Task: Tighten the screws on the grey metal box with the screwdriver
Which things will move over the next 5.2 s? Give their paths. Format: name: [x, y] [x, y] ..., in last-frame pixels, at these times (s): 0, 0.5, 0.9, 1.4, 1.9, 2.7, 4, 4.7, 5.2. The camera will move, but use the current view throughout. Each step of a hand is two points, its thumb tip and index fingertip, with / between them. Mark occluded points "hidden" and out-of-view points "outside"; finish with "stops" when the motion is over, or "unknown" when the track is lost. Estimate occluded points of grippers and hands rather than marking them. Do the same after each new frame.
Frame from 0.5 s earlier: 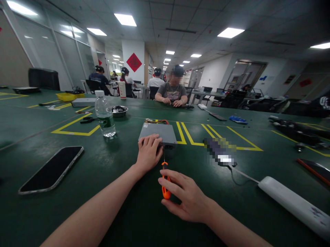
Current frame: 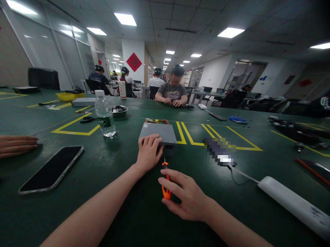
orange and black screwdriver: [166, 176] [168, 175] [167, 175] [167, 175] [169, 174] [167, 175] [183, 173] stops
right hand: [166, 200]/[161, 182] [167, 196]/[163, 186] [165, 199]/[164, 183] [165, 200]/[162, 183] [166, 199]/[168, 182] [164, 201]/[164, 183] [184, 192]/[184, 181] [179, 189]/[178, 177] [179, 191]/[182, 177]

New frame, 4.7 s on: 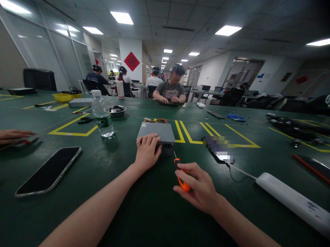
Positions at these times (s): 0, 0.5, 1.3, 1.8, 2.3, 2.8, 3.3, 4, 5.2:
right hand: [177, 187]/[176, 176] [177, 190]/[179, 175] [178, 193]/[170, 176] [180, 190]/[176, 174] [180, 192]/[176, 174] [180, 192]/[174, 177] [184, 191]/[177, 176] [186, 187]/[178, 177] [179, 187]/[175, 176]

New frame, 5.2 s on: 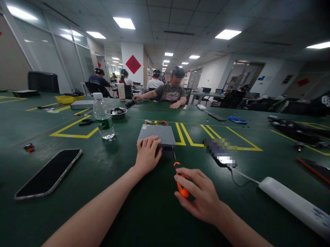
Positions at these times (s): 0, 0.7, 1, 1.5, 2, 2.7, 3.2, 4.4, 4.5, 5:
orange and black screwdriver: [179, 174] [179, 175] [180, 174] [177, 174] [178, 174] [179, 174] [177, 175] [171, 178] [170, 178] [169, 177]
right hand: [180, 192]/[176, 180] [178, 195]/[172, 183] [182, 194]/[177, 182] [178, 194]/[175, 182] [178, 195]/[176, 181] [181, 197]/[177, 180] [177, 197]/[173, 181] [175, 202]/[172, 185] [172, 201]/[169, 185] [169, 200]/[167, 184]

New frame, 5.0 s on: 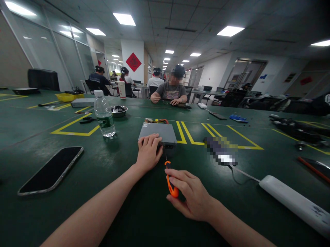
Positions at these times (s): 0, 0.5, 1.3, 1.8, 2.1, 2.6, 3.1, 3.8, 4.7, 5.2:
right hand: [171, 197]/[168, 182] [168, 203]/[162, 184] [166, 201]/[164, 186] [164, 201]/[164, 187] [167, 193]/[164, 186] [166, 182]/[170, 183] [165, 195]/[160, 178] [161, 202]/[161, 183] [169, 199]/[163, 181] [167, 199]/[164, 183]

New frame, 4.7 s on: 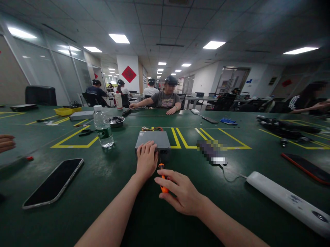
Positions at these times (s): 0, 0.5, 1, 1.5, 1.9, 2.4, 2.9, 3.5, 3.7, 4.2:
orange and black screwdriver: [162, 174] [163, 175] [160, 176] [162, 175] [162, 176] [163, 176] [164, 175] [175, 172] stops
right hand: [163, 196]/[157, 181] [162, 197]/[158, 183] [162, 198]/[156, 183] [163, 196]/[159, 183] [160, 199]/[160, 182] [159, 197]/[162, 185] [160, 197]/[164, 184] [174, 183]/[170, 177] stops

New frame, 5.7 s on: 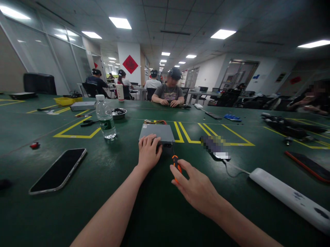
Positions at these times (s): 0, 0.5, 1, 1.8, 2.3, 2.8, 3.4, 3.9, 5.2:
orange and black screwdriver: [176, 165] [181, 164] [177, 167] [180, 169] [181, 167] [175, 168] [165, 170] stops
right hand: [175, 180]/[171, 168] [175, 178]/[178, 175] [170, 183]/[175, 174] [170, 181]/[174, 177] [177, 169]/[179, 169] [171, 173]/[172, 171] [163, 193]/[158, 178] [164, 193]/[159, 178] [164, 191]/[162, 177]

